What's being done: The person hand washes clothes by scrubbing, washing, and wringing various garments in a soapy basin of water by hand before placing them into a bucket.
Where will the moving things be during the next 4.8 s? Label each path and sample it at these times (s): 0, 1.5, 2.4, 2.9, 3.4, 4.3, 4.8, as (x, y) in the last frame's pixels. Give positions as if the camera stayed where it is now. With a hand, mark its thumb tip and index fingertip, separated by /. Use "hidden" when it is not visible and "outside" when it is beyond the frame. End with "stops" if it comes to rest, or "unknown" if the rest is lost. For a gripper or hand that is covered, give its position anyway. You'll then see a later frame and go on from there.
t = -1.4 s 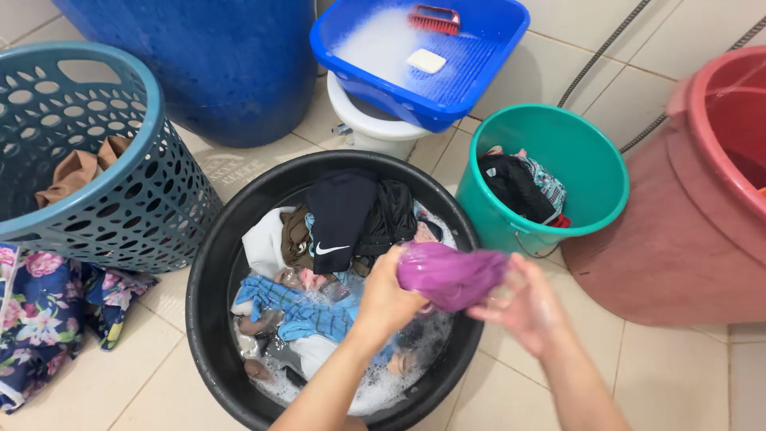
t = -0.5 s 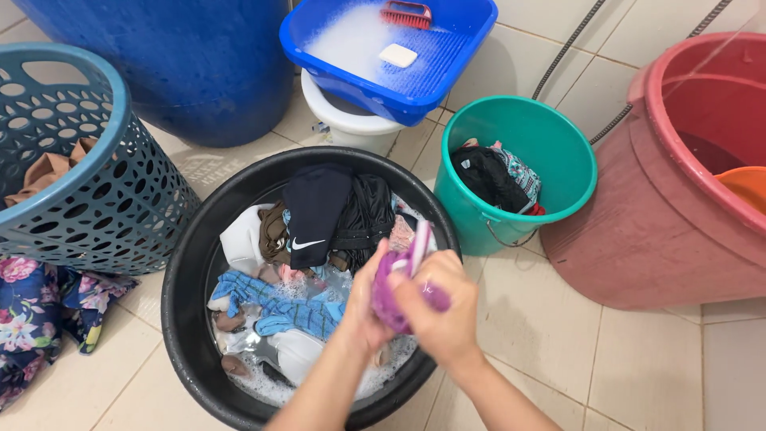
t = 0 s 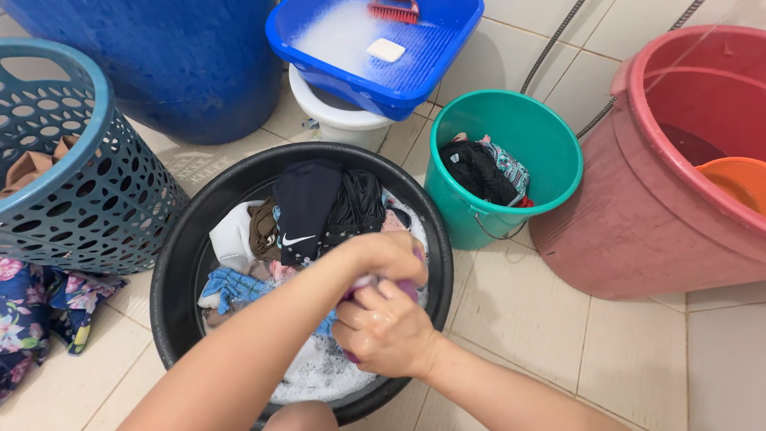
purple garment: (393, 291) (469, 163) stops
black shorts with white tag: (357, 206) (357, 206) (357, 206) (357, 231) (342, 269) (292, 318) (289, 310)
navy Nike garment: (305, 210) (305, 210) (305, 210) (305, 210) (298, 248) (263, 240) (263, 240)
left hand: (424, 283)/(416, 269) (358, 239)/(365, 245) (281, 272)/(285, 270) (283, 289)/(287, 287) (325, 301)/(289, 248) (275, 317)/(278, 276) (299, 326)/(298, 289)
right hand: (352, 345)/(346, 334) (459, 245)/(487, 188) (389, 270)/(398, 242) (341, 286)/(345, 251) (346, 280)/(352, 277) (342, 296)/(341, 270) (339, 320)/(327, 286)

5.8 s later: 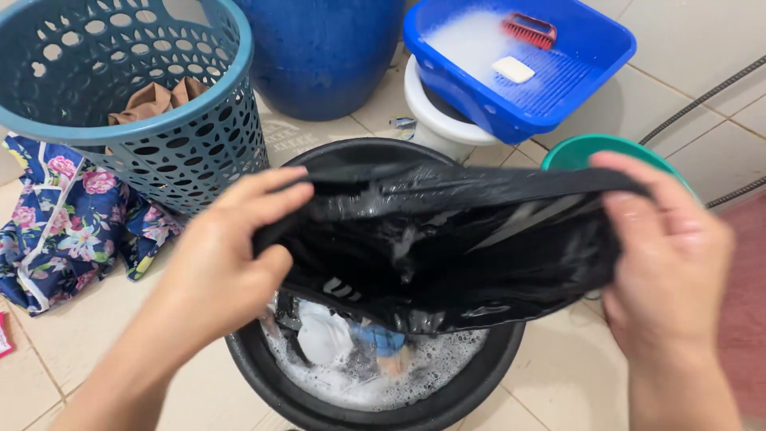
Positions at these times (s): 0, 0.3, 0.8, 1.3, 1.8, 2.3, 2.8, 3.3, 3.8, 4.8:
black shorts with white tag: (443, 245) (413, 272) (379, 305) (386, 303) (449, 252) (506, 265) (448, 321) (414, 272) (401, 316) (539, 209)
left hand: (273, 252)/(306, 191) (299, 274)/(320, 223) (366, 314)/(374, 283) (357, 290)/(359, 291) (470, 296)/(439, 191) (425, 283)/(424, 265) (473, 378)/(478, 344) (342, 233)/(388, 233) (429, 216)/(435, 243) (401, 197)/(409, 220)
right hand: (609, 194)/(603, 159) (512, 256)/(508, 222) (399, 311)/(393, 279) (416, 288)/(414, 288) (454, 238)/(465, 228) (592, 268)/(584, 252) (469, 274)/(440, 270) (518, 244)/(459, 231) (391, 390)/(418, 338) (663, 170)/(610, 162)

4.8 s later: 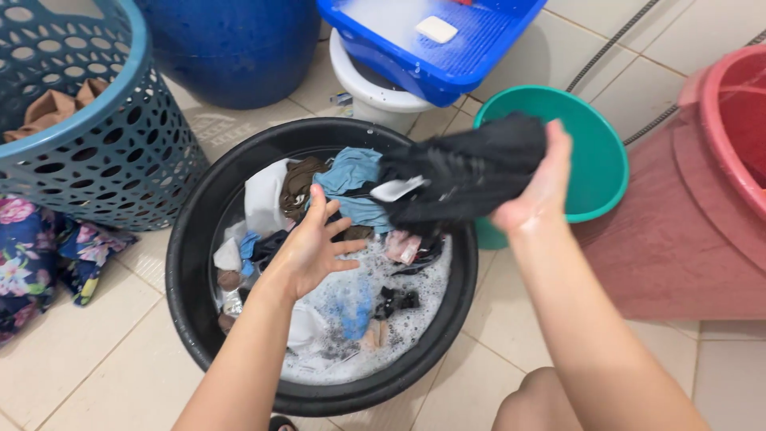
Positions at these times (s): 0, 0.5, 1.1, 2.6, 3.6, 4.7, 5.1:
black shorts with white tag: (461, 174) (510, 155) (522, 164) stops
light blue garment with striped panels: (353, 186) (353, 186) (353, 186) (353, 186) (398, 239) (368, 250) (378, 237)
small pink garment: (402, 247) (402, 247) (402, 247) (370, 278) (228, 204) (244, 199) (244, 199)
left hand: (311, 184)/(335, 205) (315, 192)/(342, 207) (291, 221)/(299, 220) (338, 277)/(340, 275) (277, 226)/(261, 219) (330, 181)/(332, 175) (313, 202)/(299, 195)
right hand: (555, 119)/(508, 118) (556, 158)/(546, 159) (497, 210)/(487, 182) (380, 283)/(375, 290) (410, 257)/(412, 256) (407, 277)/(418, 239) (436, 211)/(466, 171)

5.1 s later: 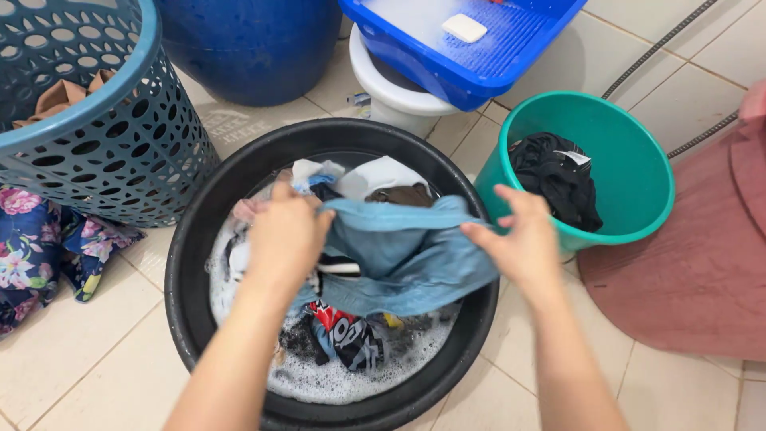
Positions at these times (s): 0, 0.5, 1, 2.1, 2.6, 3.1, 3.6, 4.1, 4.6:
light blue garment with striped panels: (401, 255) (378, 251) (367, 253) (352, 253) (371, 249) (360, 255) (348, 192) (350, 246) (357, 272)
left hand: (332, 216)/(318, 207) (360, 276)/(355, 254) (354, 261)/(354, 251) (305, 225)/(293, 230) (345, 279)/(347, 265) (318, 237)/(317, 244) (178, 104)/(210, 128) (331, 253)/(326, 230) (337, 262)/(338, 262)
right hand: (466, 229)/(501, 185) (387, 269)/(401, 236) (384, 258)/(389, 223) (400, 244)/(389, 204) (363, 273)/(363, 231) (384, 255)/(381, 241) (465, 140)/(453, 119) (363, 248)/(363, 222) (369, 266)/(371, 266)

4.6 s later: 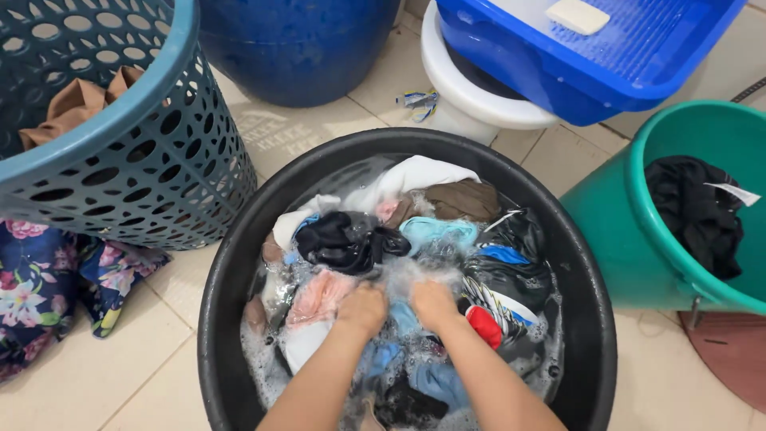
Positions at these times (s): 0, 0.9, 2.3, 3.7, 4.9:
light blue garment with striped panels: (401, 305) (473, 256) (464, 246) (412, 305) (726, 163)
left hand: (382, 298)/(381, 296) (305, 188)/(313, 194) (462, 364)/(382, 227) (341, 263)/(431, 279) (672, 75)/(695, 120)
right hand: (417, 300)/(417, 298) (673, 191)/(653, 185) (516, 232)/(497, 234) (542, 290)/(472, 280) outside

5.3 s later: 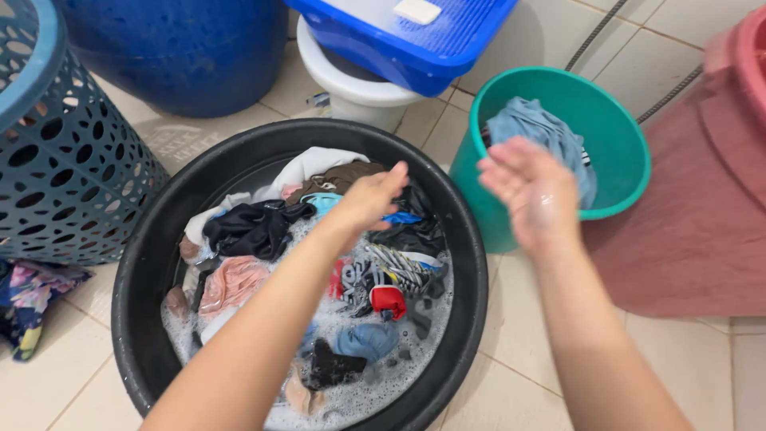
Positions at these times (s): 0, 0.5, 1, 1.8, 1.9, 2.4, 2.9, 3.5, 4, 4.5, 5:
navy Nike garment: (254, 227) (257, 232) (242, 268) (182, 239) (164, 244) (122, 247) stops
black garment with red and white print: (383, 284) (383, 284) (383, 284) (306, 295) (297, 284) (290, 291) (240, 303) stops
brown garment: (339, 182) (339, 182) (339, 182) (339, 182) (339, 182) (329, 213) (312, 218) (280, 246) (299, 258) (314, 284) (310, 258)
small turquoise garment: (323, 204) (323, 204) (323, 204) (323, 204) (323, 204) (346, 263) (367, 314) (389, 285) stops
left hand: (401, 168)/(404, 182) (287, 281)/(287, 257) (241, 319)/(237, 313) (195, 261)/(203, 249) (223, 267)/(226, 253) (290, 275)/(296, 267) (281, 257)/(283, 259) (177, 238)/(181, 247) (300, 330)/(300, 289) (280, 304)/(269, 280) (175, 257)/(190, 248)
right hand: (529, 147)/(513, 142) (350, 321)/(349, 284) (337, 253)/(341, 239) (373, 261)/(373, 263) (386, 242)/(383, 244) (420, 246)/(418, 232) (346, 281)/(345, 257) (327, 277)/(327, 265) (313, 272)/(307, 236) (326, 242)/(332, 253) (401, 174)/(408, 174)

